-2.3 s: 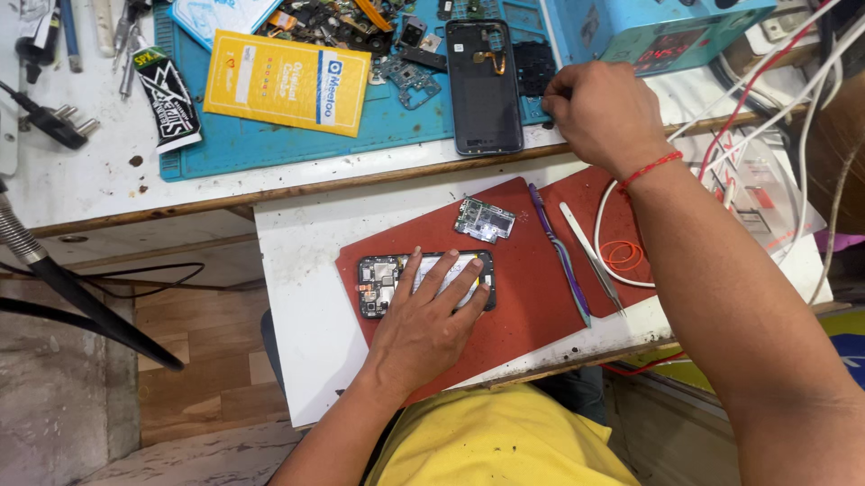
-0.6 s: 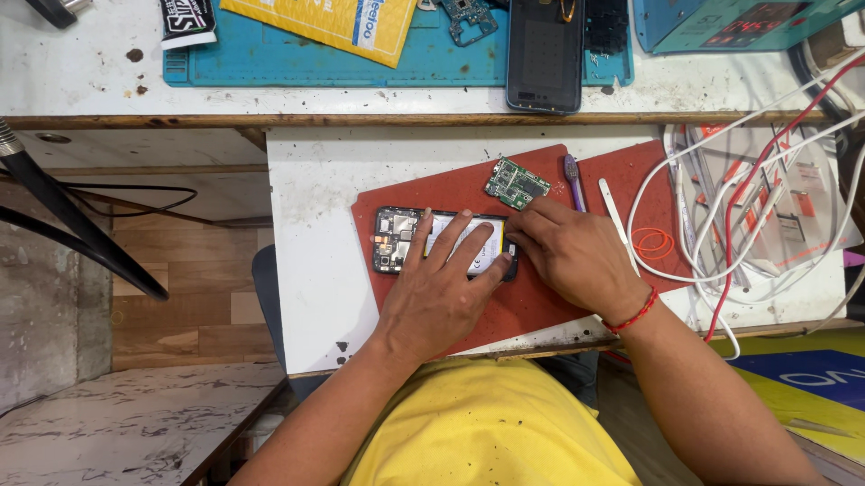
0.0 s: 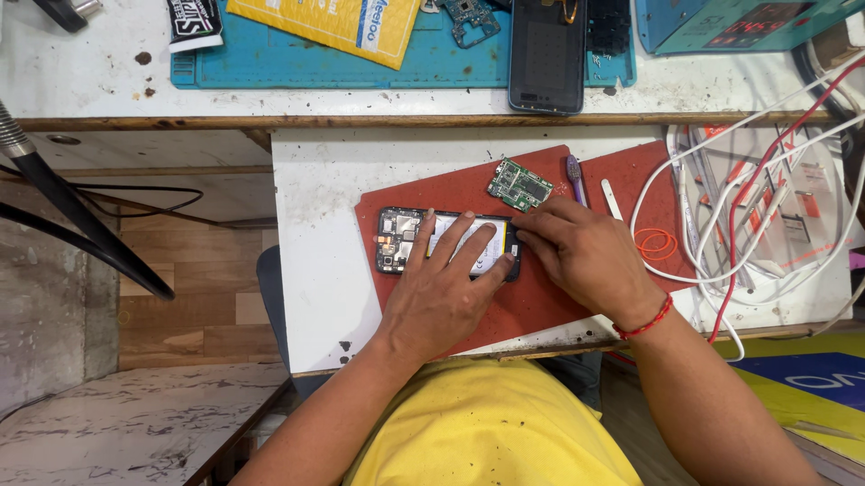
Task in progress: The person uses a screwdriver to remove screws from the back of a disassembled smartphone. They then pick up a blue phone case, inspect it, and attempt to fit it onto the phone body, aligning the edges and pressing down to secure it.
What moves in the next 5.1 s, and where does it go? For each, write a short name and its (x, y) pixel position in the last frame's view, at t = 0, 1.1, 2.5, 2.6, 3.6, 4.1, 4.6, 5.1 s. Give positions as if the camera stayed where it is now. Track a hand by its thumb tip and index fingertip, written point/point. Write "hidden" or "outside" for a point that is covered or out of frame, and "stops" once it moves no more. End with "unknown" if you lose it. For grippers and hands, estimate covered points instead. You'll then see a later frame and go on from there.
yellow and black screwdriver: hidden hidden hidden hidden (603, 246) (579, 223) (571, 222) (557, 222)
right hand: (524, 238)/(518, 224) (517, 242)/(525, 229) (517, 242)/(522, 231) (516, 242)/(521, 230) (606, 232)/(642, 229) (563, 235)/(614, 220) (554, 235)/(603, 219) (544, 237)/(582, 217)

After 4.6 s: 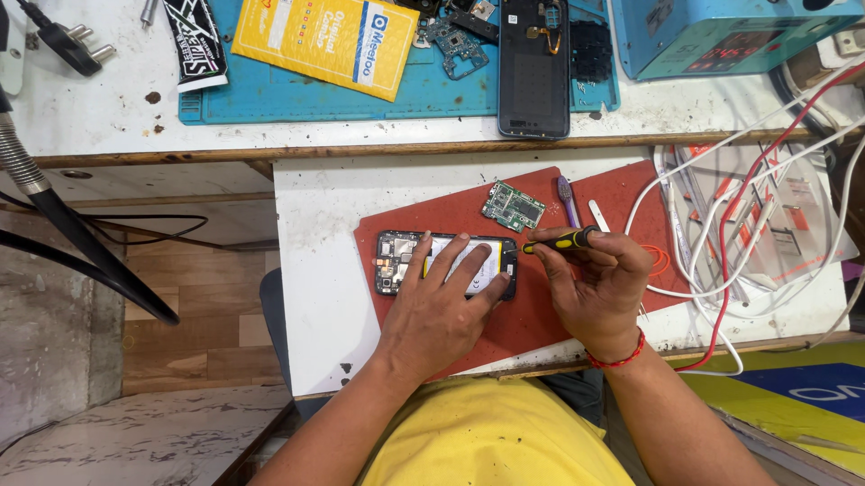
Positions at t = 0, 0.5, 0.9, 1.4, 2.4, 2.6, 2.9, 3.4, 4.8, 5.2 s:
yellow and black screwdriver: (561, 242) (546, 242) (550, 240) (552, 242) (517, 248) (519, 249) hidden hidden hidden hidden
right hand: (545, 254)/(590, 239) (535, 257)/(570, 237) (535, 257)/(567, 241) (540, 253)/(573, 242) (520, 251)/(511, 227) (545, 258)/(529, 233) (516, 253)/(530, 234) (507, 240)/(530, 212) (523, 264)/(536, 245) (523, 255)/(533, 237)

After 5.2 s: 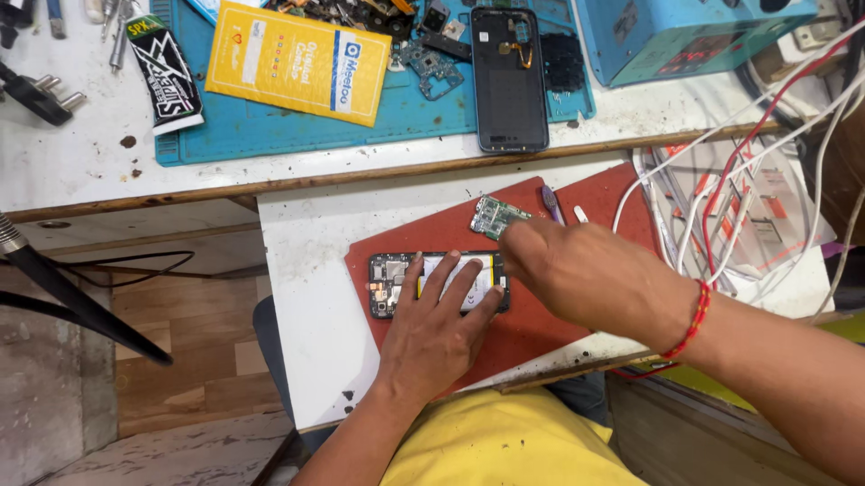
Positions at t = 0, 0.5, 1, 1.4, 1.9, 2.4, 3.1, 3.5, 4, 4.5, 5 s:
yellow and black screwdriver: hidden hidden (599, 195) hidden hidden hidden hidden hidden hidden hidden (615, 268)
left hand: (488, 316)/(494, 294) (486, 316)/(494, 292) (479, 324)/(494, 294) (489, 322)/(495, 292) (491, 321)/(495, 293) (484, 319)/(495, 302) (480, 323)/(499, 307) (482, 320)/(500, 306) (481, 320)/(500, 304) (482, 319)/(499, 305) (469, 322)/(499, 304)
right hand: (519, 266)/(527, 247) (508, 265)/(522, 240) (581, 191)/(621, 153) (596, 115)/(598, 106) (587, 110)/(581, 108) (551, 257)/(549, 248) (523, 297)/(518, 290) (523, 298)/(520, 288) (535, 304)/(514, 287) (528, 305)/(511, 286) (630, 256)/(657, 241)

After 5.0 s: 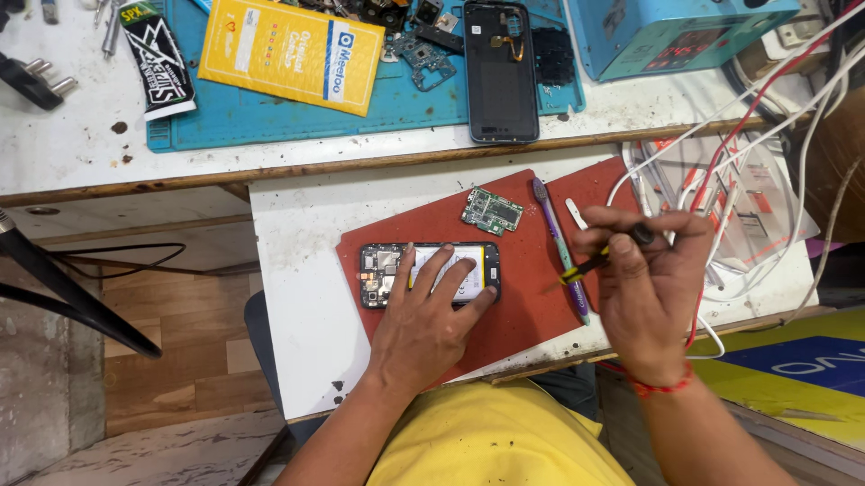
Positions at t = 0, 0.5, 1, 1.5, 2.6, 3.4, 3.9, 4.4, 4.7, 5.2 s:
yellow and black screwdriver: (601, 258) (589, 279) (567, 290) (566, 290) (533, 275) (511, 271) (534, 264) (530, 264) (531, 265) (521, 279)
left hand: (459, 312)/(489, 294) (471, 314)/(487, 290) stops
right hand: (616, 246)/(642, 231) (565, 282)/(624, 279) (543, 292)/(602, 292) (540, 294)/(596, 291) (504, 288)/(539, 267) (510, 283)/(522, 259) (508, 272)/(526, 242) (506, 278)/(515, 245) (508, 283)/(530, 254) (515, 289)/(524, 267)

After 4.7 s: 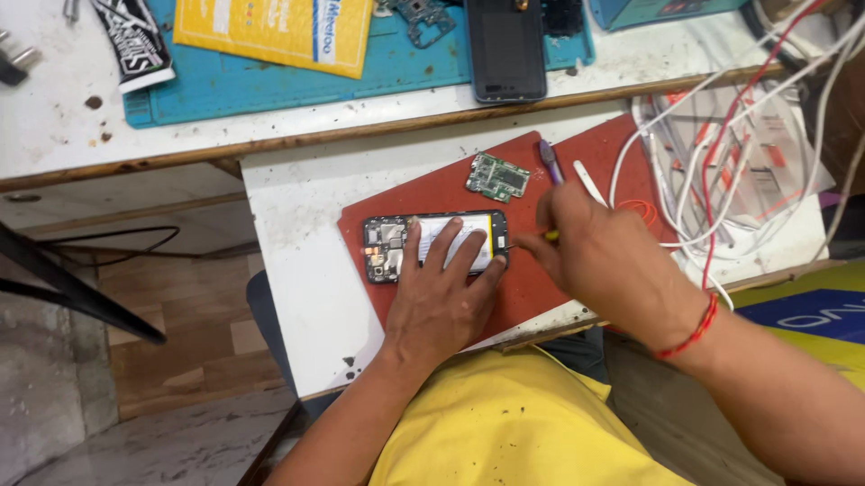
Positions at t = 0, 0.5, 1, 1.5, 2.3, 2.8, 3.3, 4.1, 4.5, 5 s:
yellow and black screwdriver: (549, 235) (539, 250) (547, 247) hidden hidden hidden hidden hidden hidden hidden
left hand: (488, 288)/(498, 259) (485, 290)/(494, 263) (488, 292)/(495, 266) (487, 287)/(494, 263) (483, 279)/(492, 258) (471, 272)/(490, 251) (476, 265)/(490, 243) (470, 265)/(487, 243) stops
right hand: (524, 255)/(548, 223) (532, 260)/(542, 236) (536, 254)/(548, 230) (593, 31)/(594, 28) (572, 49)/(586, 43) (559, 46)/(594, 41) (509, 256)/(514, 246) (509, 255)/(503, 242) stops

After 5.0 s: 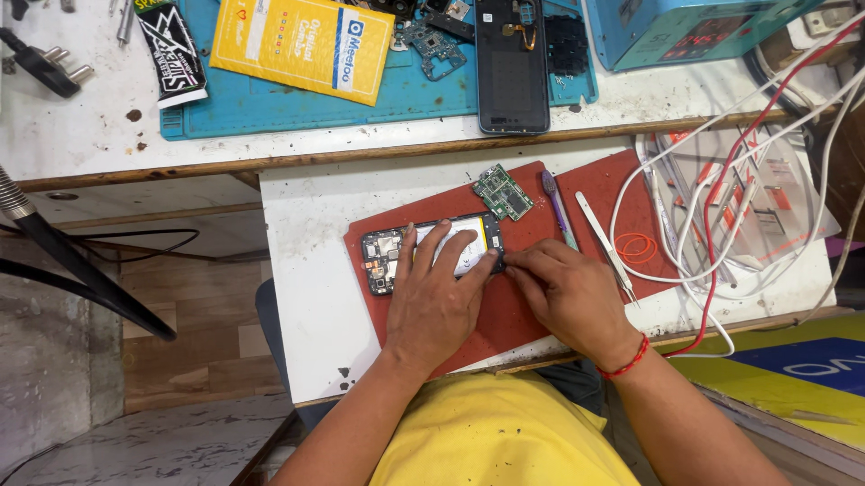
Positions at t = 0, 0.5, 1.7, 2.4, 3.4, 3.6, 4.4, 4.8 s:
yellow and black screwdriver: hidden hidden (582, 270) (565, 270) (561, 273) (561, 273) (561, 274) (551, 271)
right hand: (514, 273)/(511, 261) (507, 273)/(504, 263) (573, 267)/(609, 264) (539, 275)/(594, 272) (536, 276)/(587, 277) (537, 275)/(588, 276) (535, 275)/(589, 277) (531, 276)/(575, 277)

